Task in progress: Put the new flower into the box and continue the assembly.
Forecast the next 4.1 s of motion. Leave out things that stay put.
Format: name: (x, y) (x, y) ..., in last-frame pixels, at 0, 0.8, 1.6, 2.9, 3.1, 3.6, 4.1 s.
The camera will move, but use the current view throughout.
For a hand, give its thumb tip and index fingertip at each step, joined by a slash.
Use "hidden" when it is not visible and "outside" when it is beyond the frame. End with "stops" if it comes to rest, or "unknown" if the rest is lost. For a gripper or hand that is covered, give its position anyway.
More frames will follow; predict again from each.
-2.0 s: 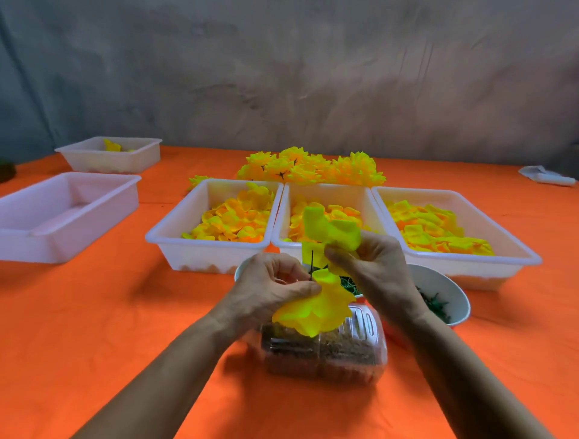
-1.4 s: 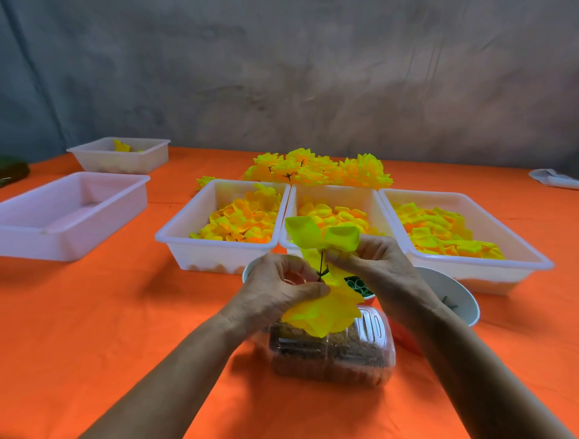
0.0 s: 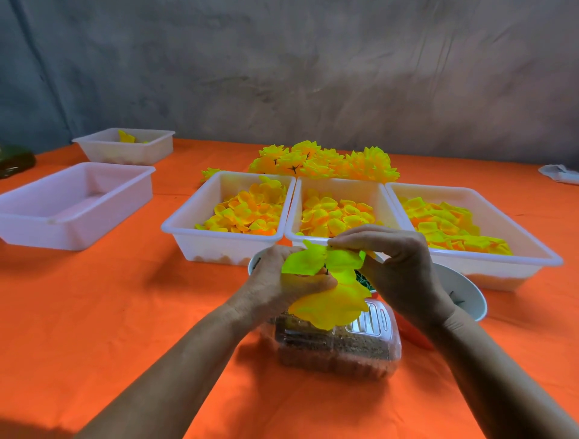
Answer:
yellow fabric petal layer: (324, 261) (326, 264) (322, 270) (324, 276) stops
left hand: (341, 282)/(331, 273) (332, 283)/(331, 274) (331, 283)/(331, 275) (328, 294)/(323, 244) (309, 284)/(293, 240) (305, 296)/(301, 305) (315, 290)/(299, 310)
right hand: (338, 252)/(329, 232) (332, 258)/(329, 252) (344, 266)/(335, 269) (335, 268)/(330, 265) (338, 271)/(329, 264) (336, 270)/(329, 268) (334, 271)/(327, 270)

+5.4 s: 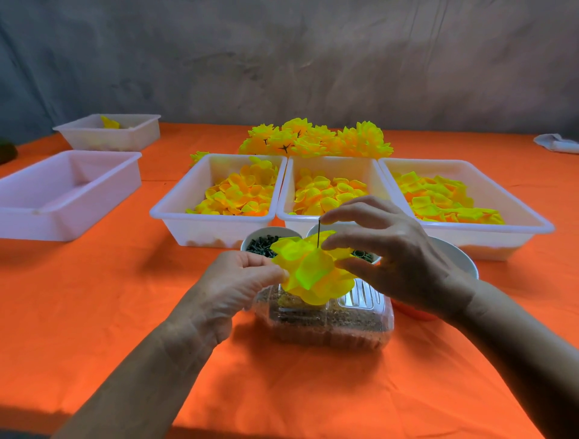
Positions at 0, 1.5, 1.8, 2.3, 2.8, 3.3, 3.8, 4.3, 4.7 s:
yellow artificial rose: (318, 279) (316, 278) (317, 279) (318, 279) (320, 279) (322, 280) (332, 280) (334, 277) (323, 278)
yellow fabric petal layer: (314, 258) (311, 256) (311, 255) (312, 254) (320, 252) (326, 250) (330, 253) (326, 254) (323, 266)
left hand: (292, 275)/(285, 277) (282, 277)/(283, 284) (289, 275)/(280, 278) (281, 225)/(303, 225) (306, 258)/(317, 254) (320, 257)/(323, 254) (334, 281)/(313, 281) (328, 260)/(316, 280) (317, 252)/(317, 249)
right hand: (333, 258)/(326, 244) (323, 249)/(324, 254) (326, 252)/(324, 257) (325, 248)/(322, 252) (330, 252)/(322, 239) (333, 267)/(331, 237) (333, 276)/(325, 247) (326, 262)/(317, 253) (314, 258)/(313, 253)

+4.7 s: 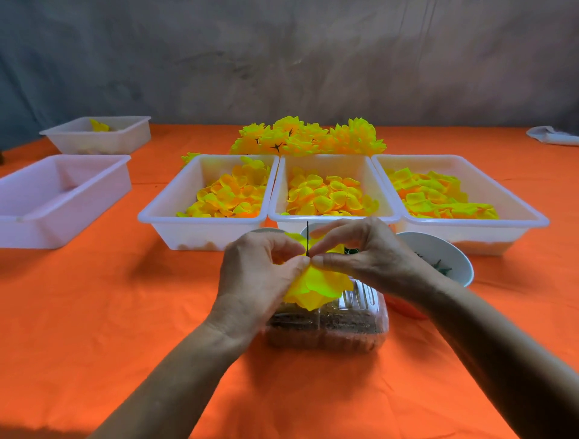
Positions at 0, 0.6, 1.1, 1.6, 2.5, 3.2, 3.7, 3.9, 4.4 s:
green plastic calyx: hidden hidden hidden hidden (415, 242) (358, 216) (298, 216) (301, 224) (302, 222)
left hand: (308, 254)/(307, 251) (311, 264)/(308, 259) (316, 258)/(311, 259) stops
right hand: (305, 261)/(303, 255) (312, 268)/(304, 251) (319, 270)/(310, 251) (404, 267)/(397, 262) (409, 252)/(419, 249) (367, 227)/(359, 208) (305, 227)/(302, 205) (308, 230)/(305, 209) (311, 226)/(305, 214)

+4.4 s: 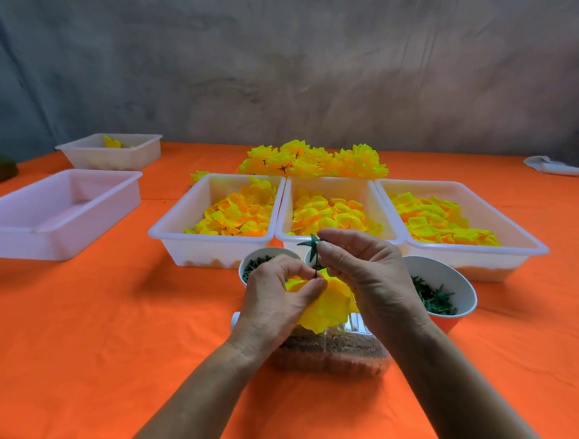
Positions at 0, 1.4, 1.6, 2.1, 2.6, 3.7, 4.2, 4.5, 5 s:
yellow artificial rose: (323, 301) (317, 302) (318, 302) (319, 302) (318, 303) (316, 301) (307, 303) (307, 301) (310, 297)
green plastic calyx: (313, 244) (315, 278) (316, 277) (315, 281) (315, 286) (315, 283) (315, 279) stops
left hand: (327, 278)/(322, 276) (317, 289)/(308, 260) (311, 270)/(314, 264) (311, 276)/(313, 268) (320, 276)/(314, 272) (318, 284)/(315, 282) (315, 261)/(316, 276) (311, 270)/(313, 278) (314, 268)/(313, 278)
right hand: (322, 249)/(316, 236) (312, 273)/(311, 269) (309, 274)/(312, 273) (308, 281)/(314, 277) (310, 282)/(314, 278) (315, 282)/(314, 275) (303, 284)/(316, 282) (306, 282)/(314, 287) (309, 279)/(315, 290)

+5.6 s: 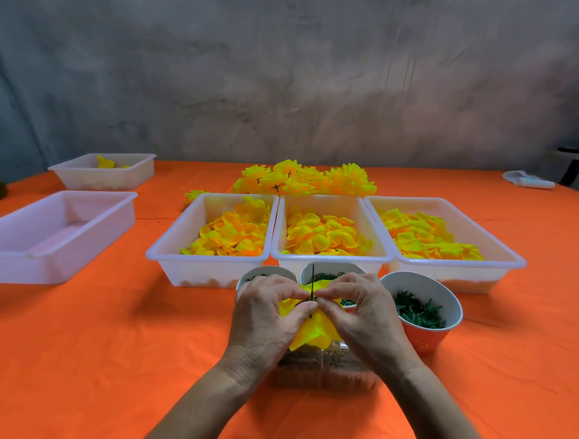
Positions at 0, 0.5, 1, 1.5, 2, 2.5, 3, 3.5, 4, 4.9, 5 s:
yellow artificial rose: (312, 320) (314, 321) (311, 320) (311, 321) (311, 320) (310, 320) (306, 318) (308, 320) (306, 288) (362, 213) (358, 215)
green plastic calyx: (312, 301) (312, 302) (311, 302) (311, 306) (312, 304) (310, 306) (313, 300) (311, 305) (310, 277) hidden hidden
left hand: (317, 302)/(310, 293) (315, 305)/(308, 305) (315, 302)/(308, 303) (316, 288)/(314, 291) (321, 278)/(316, 284) (324, 275)/(315, 282) (324, 274)/(314, 284) (324, 274)/(316, 283) (270, 234)/(288, 246) (330, 192)/(324, 212) (339, 193)/(330, 211)
right hand: (311, 298)/(308, 291) (311, 306)/(311, 302) (310, 308)/(314, 307) (303, 303)/(306, 296) (302, 299)/(310, 303) (305, 298)/(311, 303) (297, 304)/(307, 295) (304, 295)/(308, 293) (303, 264)/(307, 265) (361, 221)/(347, 220) (356, 222)/(337, 221)

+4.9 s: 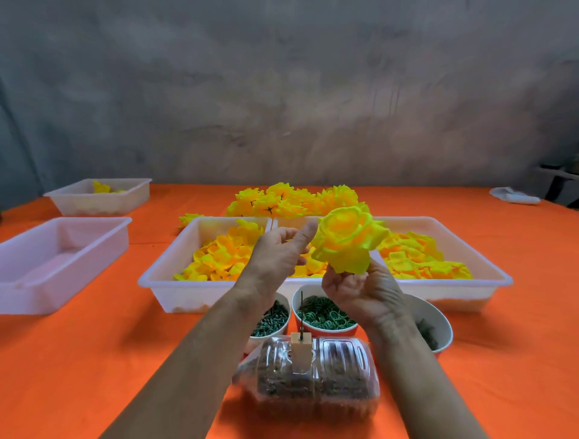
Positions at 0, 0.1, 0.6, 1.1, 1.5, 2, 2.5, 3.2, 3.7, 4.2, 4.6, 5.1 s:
yellow artificial rose: (348, 238) (344, 240) (307, 249) (309, 247) (305, 252) (312, 254) (314, 254) (305, 261) (313, 256) (311, 258) (306, 258) (316, 258)
left hand: (316, 219)/(313, 237) (325, 220)/(318, 236) (303, 230)/(303, 219) (305, 223)/(297, 228) (284, 225)/(283, 234) (283, 238)/(282, 233) (292, 248)/(287, 254) (284, 248)/(282, 250) (277, 233)/(279, 233) (288, 246)/(285, 247) (280, 240)/(279, 246) (289, 253)/(286, 258)
right hand: (347, 245)/(334, 245) (342, 247)/(325, 246) (310, 267)/(304, 265) (307, 263)/(304, 260) (303, 267)/(301, 263) (305, 269)/(304, 262) (310, 271)/(311, 267) (296, 280)/(297, 276) (304, 276)/(306, 272) (305, 272)/(307, 266) (300, 273)/(303, 270) (309, 274)/(312, 271)

